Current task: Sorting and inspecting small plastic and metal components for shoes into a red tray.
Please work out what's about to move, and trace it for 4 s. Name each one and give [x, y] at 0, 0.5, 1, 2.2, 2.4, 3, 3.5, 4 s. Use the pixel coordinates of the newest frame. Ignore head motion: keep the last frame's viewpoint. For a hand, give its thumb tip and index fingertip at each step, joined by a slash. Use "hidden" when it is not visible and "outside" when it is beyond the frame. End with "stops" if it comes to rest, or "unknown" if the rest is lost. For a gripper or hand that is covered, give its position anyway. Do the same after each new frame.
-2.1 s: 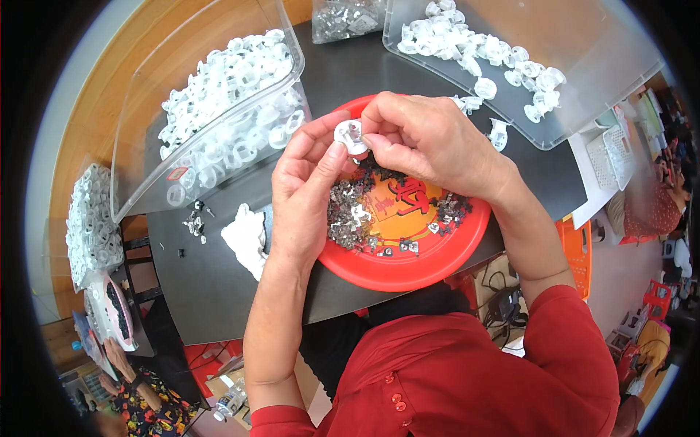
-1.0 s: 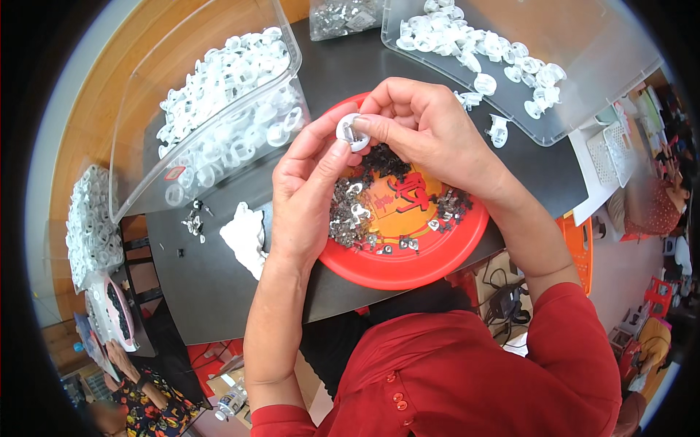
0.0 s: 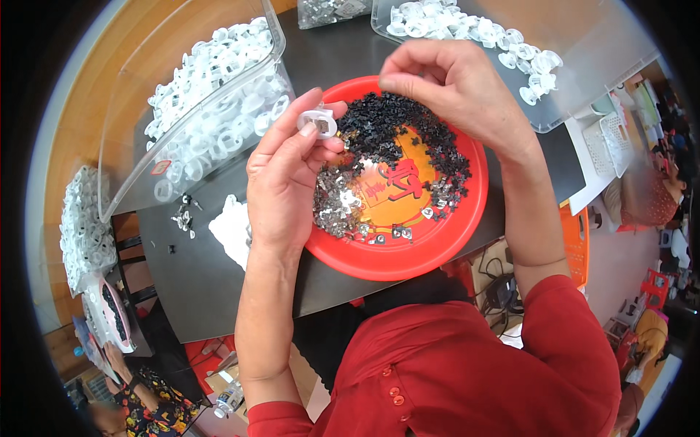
white round plastic socket: [317, 123] [328, 131] [336, 140] [326, 143] [332, 127] [332, 119] [323, 116] [335, 124]
small black clip: hidden hidden [362, 131] [331, 125] [338, 112] [333, 127] [326, 125] hidden
left hand: [308, 127]/[316, 92] [319, 130]/[334, 99] [353, 144]/[351, 126] [315, 129]/[327, 125] [311, 123]/[332, 104] [319, 128]/[327, 102] [317, 128]/[323, 106] [332, 127]/[339, 111]
right hand: [392, 86]/[394, 83] [410, 130]/[412, 123] [375, 124]/[369, 124] [354, 131]/[357, 119] [360, 121]/[365, 107] [355, 129]/[364, 120] [342, 129]/[345, 119] [352, 139]/[357, 127]

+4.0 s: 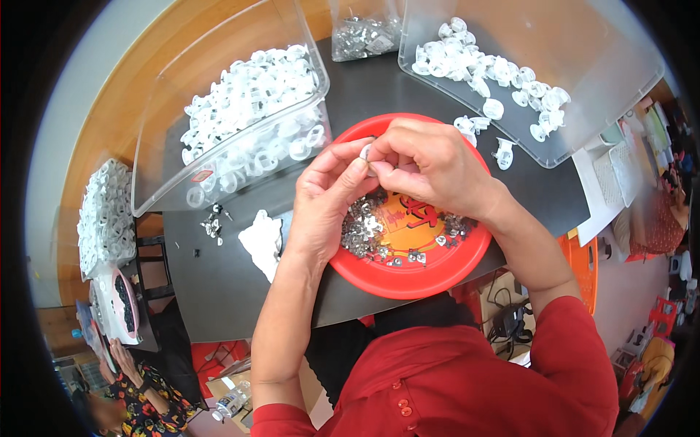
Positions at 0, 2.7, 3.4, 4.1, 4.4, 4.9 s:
white round plastic socket: [504, 153] [504, 153] [439, 146] [366, 151] [361, 147] [352, 147]
left hand: [364, 159]/[369, 144] [341, 142]/[368, 141] [354, 148]/[373, 136] [356, 147]/[364, 134] [351, 142]/[361, 125] [333, 139]/[348, 122]
right hand: [381, 171]/[385, 160] [509, 166]/[500, 154] [451, 145]/[451, 141] [376, 148]/[377, 147] [373, 151]/[380, 156] [416, 240]/[422, 231]

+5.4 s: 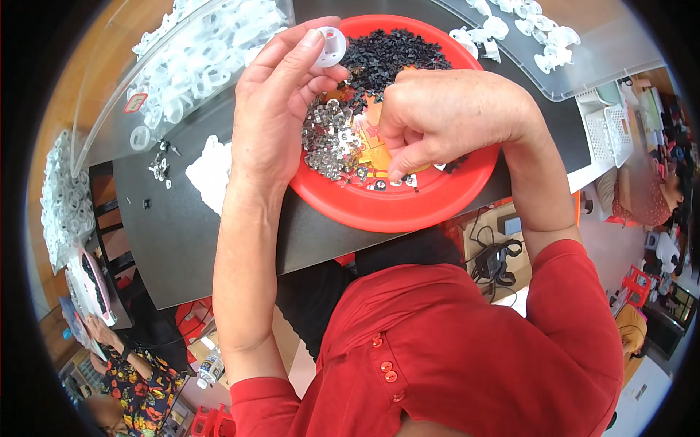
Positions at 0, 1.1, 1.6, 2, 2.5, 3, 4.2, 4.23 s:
white round plastic socket: [328, 47] [327, 65] [328, 67] [308, 66] [313, 66] [342, 56] [330, 45] [330, 45]
small metal contact: hidden [367, 136] [343, 40] [337, 36] [338, 33] [336, 29] [334, 43] [334, 43]
left hand: [313, 34]/[333, 27] [316, 38]/[345, 41] [330, 44]/[345, 51] [326, 48]/[332, 50] [325, 49]/[338, 44] [318, 45]/[342, 28] [316, 38]/[333, 28] [317, 39]/[332, 28]
right hand: [409, 159]/[419, 151] [389, 134]/[391, 130] [358, 34]/[346, 38] [353, 32]/[345, 38] [350, 35]/[351, 40] [358, 32]/[359, 27] [359, 61]/[355, 42] [360, 62]/[355, 43]

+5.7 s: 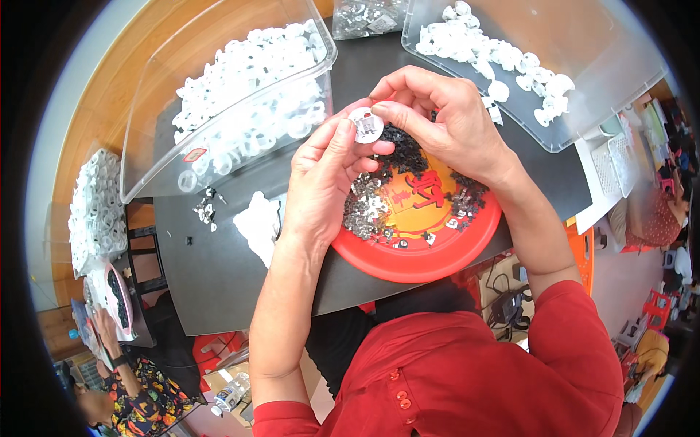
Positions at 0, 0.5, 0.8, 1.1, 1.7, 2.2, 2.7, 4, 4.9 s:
white round plastic socket: [365, 125] [369, 126] [360, 127] [360, 124] [356, 126] [358, 125] [346, 123] [355, 146] [350, 146]
left hand: [347, 119]/[367, 107] [360, 124]/[359, 99] [357, 129]/[359, 108] [355, 126]/[361, 101] [350, 128]/[359, 100] [347, 130]/[357, 100] [338, 125]/[346, 95] [377, 141]/[378, 136] [368, 141]/[370, 142]
right hand: [386, 110]/[384, 98] [381, 115]/[383, 119] [377, 121]/[379, 125] [380, 114]/[379, 121] [376, 119]/[379, 121] [374, 122]/[378, 122] [395, 115]/[399, 113] [392, 129]/[388, 129] [394, 136]/[389, 126]

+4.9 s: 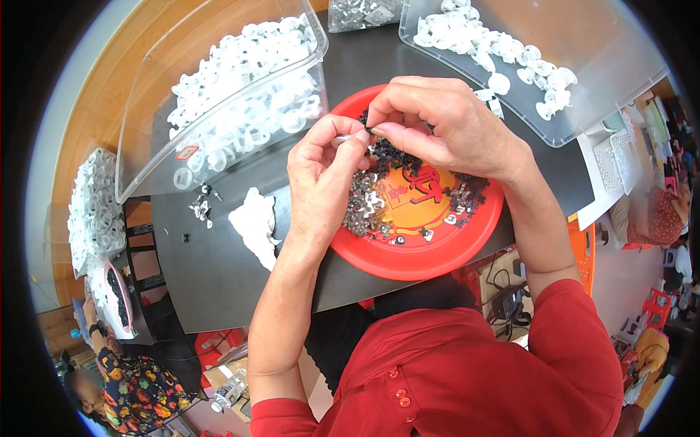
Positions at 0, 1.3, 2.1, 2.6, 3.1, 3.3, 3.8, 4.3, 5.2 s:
white round plastic socket: [345, 140] [361, 116] [357, 116] [352, 111] [389, 136] [381, 133] [390, 185] hidden hidden
small black clip: [369, 130] [360, 120] [357, 119] hidden hidden hidden hidden hidden hidden
left hand: [364, 135]/[366, 136] [350, 122]/[357, 101] [351, 123]/[354, 99] [349, 120]/[353, 99] [383, 142]/[383, 109] [367, 130]/[370, 107] [389, 204]/[393, 137] [167, 177]/[289, 61] [400, 165]/[401, 141]
right hand: [389, 129]/[384, 119] [377, 124]/[381, 113] [377, 126]/[379, 118] [368, 123]/[370, 107] [391, 81]/[388, 86] [379, 133]/[373, 113] [400, 97]/[393, 112] [427, 42]/[421, 50] [471, 38]/[476, 39]

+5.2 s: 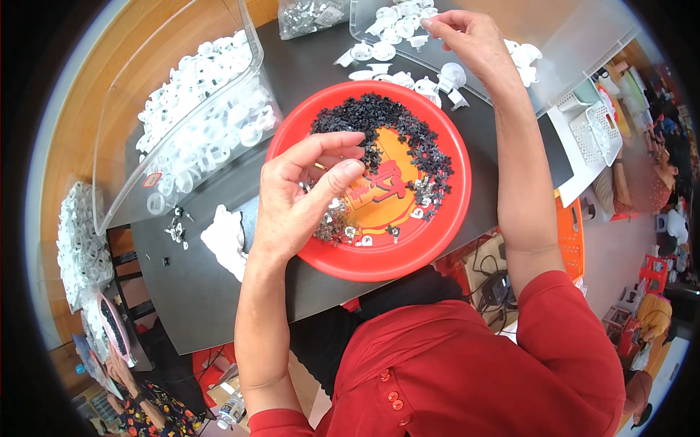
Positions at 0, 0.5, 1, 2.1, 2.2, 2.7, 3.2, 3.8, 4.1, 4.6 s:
white round plastic socket: [401, 81] [404, 82] [343, 113] [293, 146] [289, 146] [275, 153] [277, 157] [281, 159] [272, 176] [281, 186]
small metal contact: hidden hidden hidden hidden hidden hidden hidden hidden [336, 194] [324, 133]
white round plastic socket: [346, 58] [320, 70] stops
left hand: [355, 165]/[356, 140] [355, 165]/[356, 140] [341, 147]/[325, 112] [298, 129]/[299, 125] [292, 127]/[293, 122] [270, 128]/[278, 120] [276, 127]/[286, 117] [283, 131]/[297, 118] [286, 126]/[300, 130] [309, 129]/[328, 144]
right hand: [423, 25]/[430, 26] [401, 75]/[403, 68] [349, 96]/[333, 90] [336, 97]/[339, 100] [337, 100]/[341, 103] [369, 221]/[361, 215] [356, 220]/[354, 210] [358, 218]/[359, 211] [345, 189]/[347, 177] [338, 125]/[332, 116]

